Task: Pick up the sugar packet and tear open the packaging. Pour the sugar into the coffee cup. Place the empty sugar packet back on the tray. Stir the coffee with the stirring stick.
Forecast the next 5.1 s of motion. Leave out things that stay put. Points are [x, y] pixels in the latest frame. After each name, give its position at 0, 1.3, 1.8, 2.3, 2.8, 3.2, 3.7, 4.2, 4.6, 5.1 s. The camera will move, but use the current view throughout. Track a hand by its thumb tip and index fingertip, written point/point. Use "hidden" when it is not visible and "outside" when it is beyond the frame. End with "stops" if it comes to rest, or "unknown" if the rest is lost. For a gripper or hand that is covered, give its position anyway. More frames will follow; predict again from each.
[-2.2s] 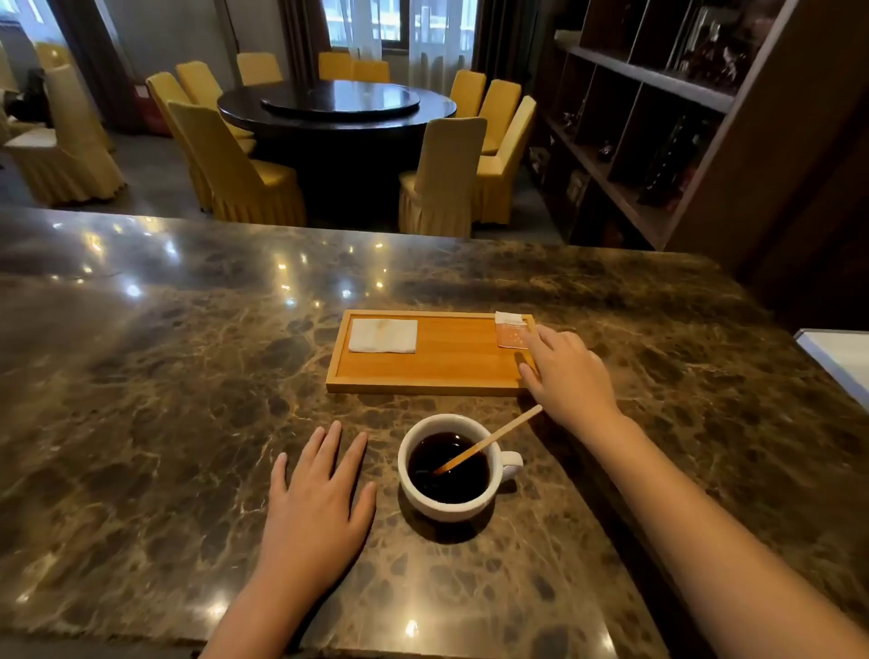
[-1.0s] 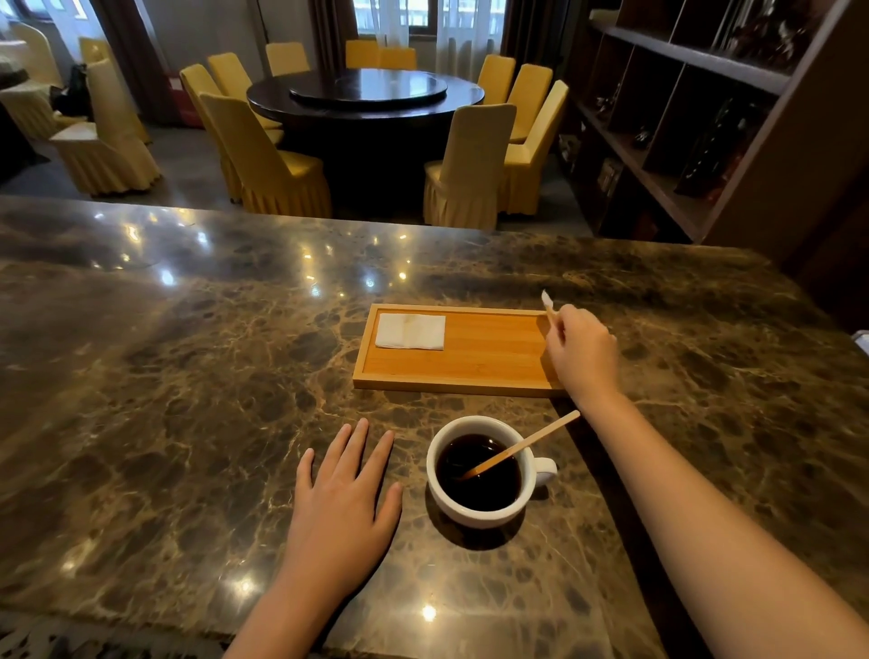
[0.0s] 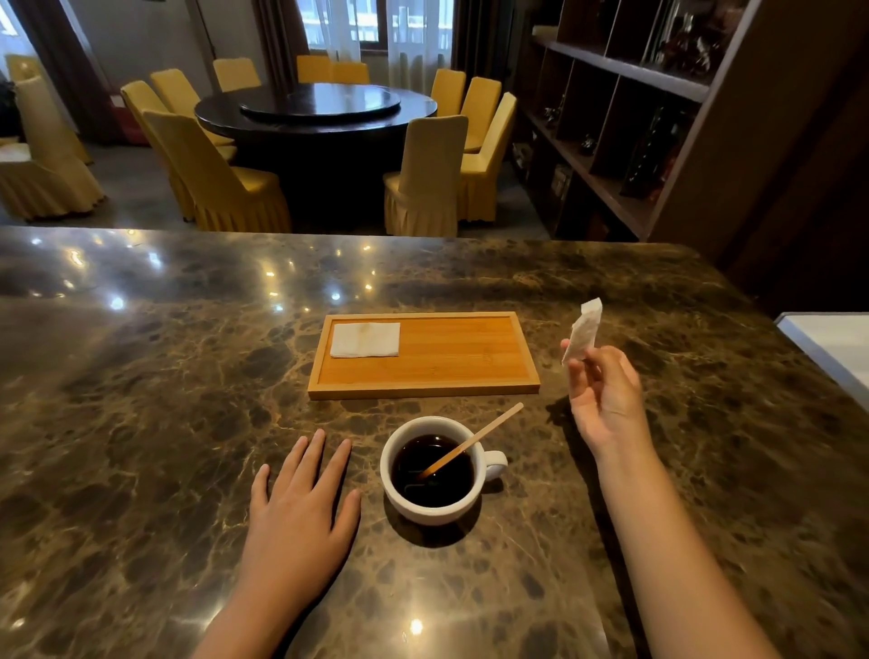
small white and orange sugar packet: [584, 330] [451, 437] [556, 358] [578, 308] [508, 310] [489, 320] [490, 323] [487, 334] stops
wooden stirring stick: [472, 440] [472, 440] [472, 440] [472, 440] [472, 440] [472, 440] [472, 440] [472, 440] [463, 448] [460, 422]
right hand: [581, 348]/[590, 347] [471, 436]/[459, 410] [561, 381]/[549, 362] [577, 326]/[577, 323] [510, 328]/[515, 339] [478, 334]/[490, 335] [488, 338]/[483, 327] [514, 369]/[492, 388] [483, 425]/[479, 416] [471, 407]/[465, 399]

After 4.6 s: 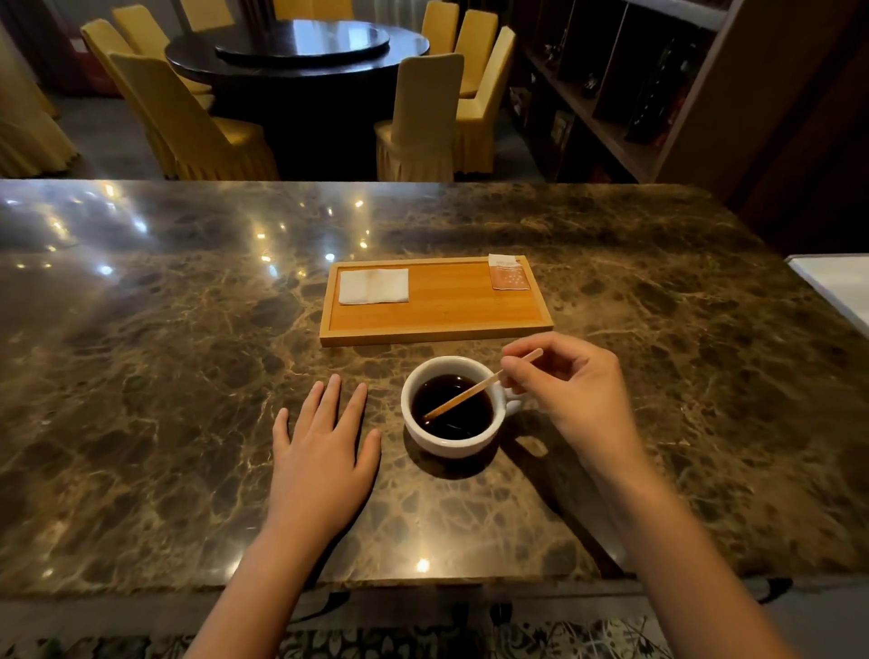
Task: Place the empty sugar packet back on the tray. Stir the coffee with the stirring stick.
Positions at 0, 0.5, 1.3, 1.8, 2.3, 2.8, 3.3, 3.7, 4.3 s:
wooden stirring stick: [483, 385] [480, 359] [475, 374] [512, 387] [476, 375] [506, 397] [483, 373] [513, 388] [497, 376]
right hand: [504, 360]/[501, 351] [493, 343]/[487, 334] [490, 353]/[483, 358] [521, 366]/[512, 374] [496, 359]/[482, 361] [518, 374]/[506, 384] [505, 354]/[492, 361] [526, 370]/[513, 376] [518, 369]/[504, 377]

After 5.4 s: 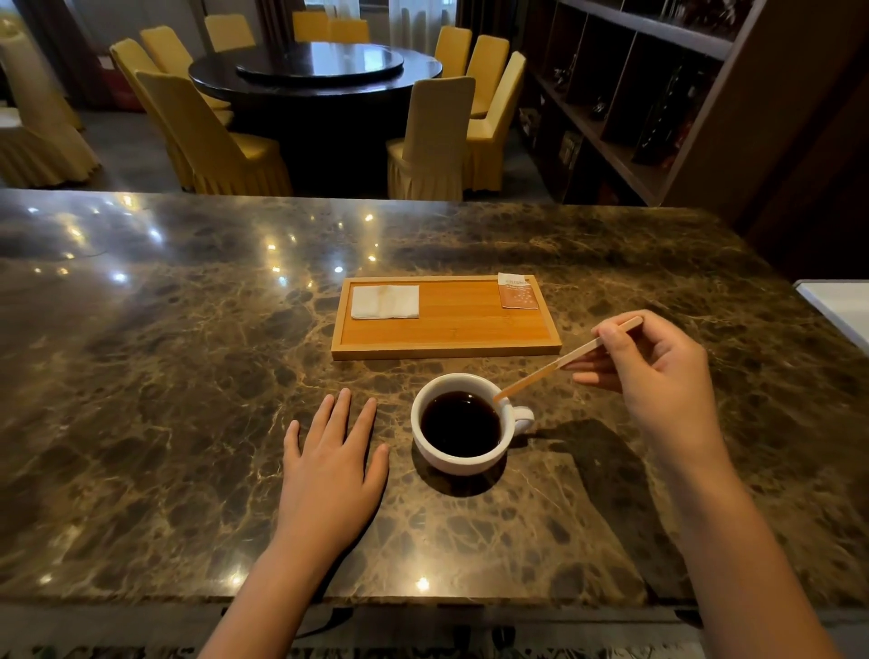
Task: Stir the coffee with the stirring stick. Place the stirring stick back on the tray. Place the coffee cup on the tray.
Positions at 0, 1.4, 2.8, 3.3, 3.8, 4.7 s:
wooden stirring stick: [566, 359] [383, 316] [381, 327] stops
white coffee cup: [463, 424] [463, 424] [459, 425] [463, 417] [475, 297] [458, 289]
right hand: [606, 320]/[590, 330] [391, 353]/[387, 340] [507, 416]/[503, 437] [513, 397]/[517, 426] [519, 279]/[515, 306] [499, 270]/[488, 296]

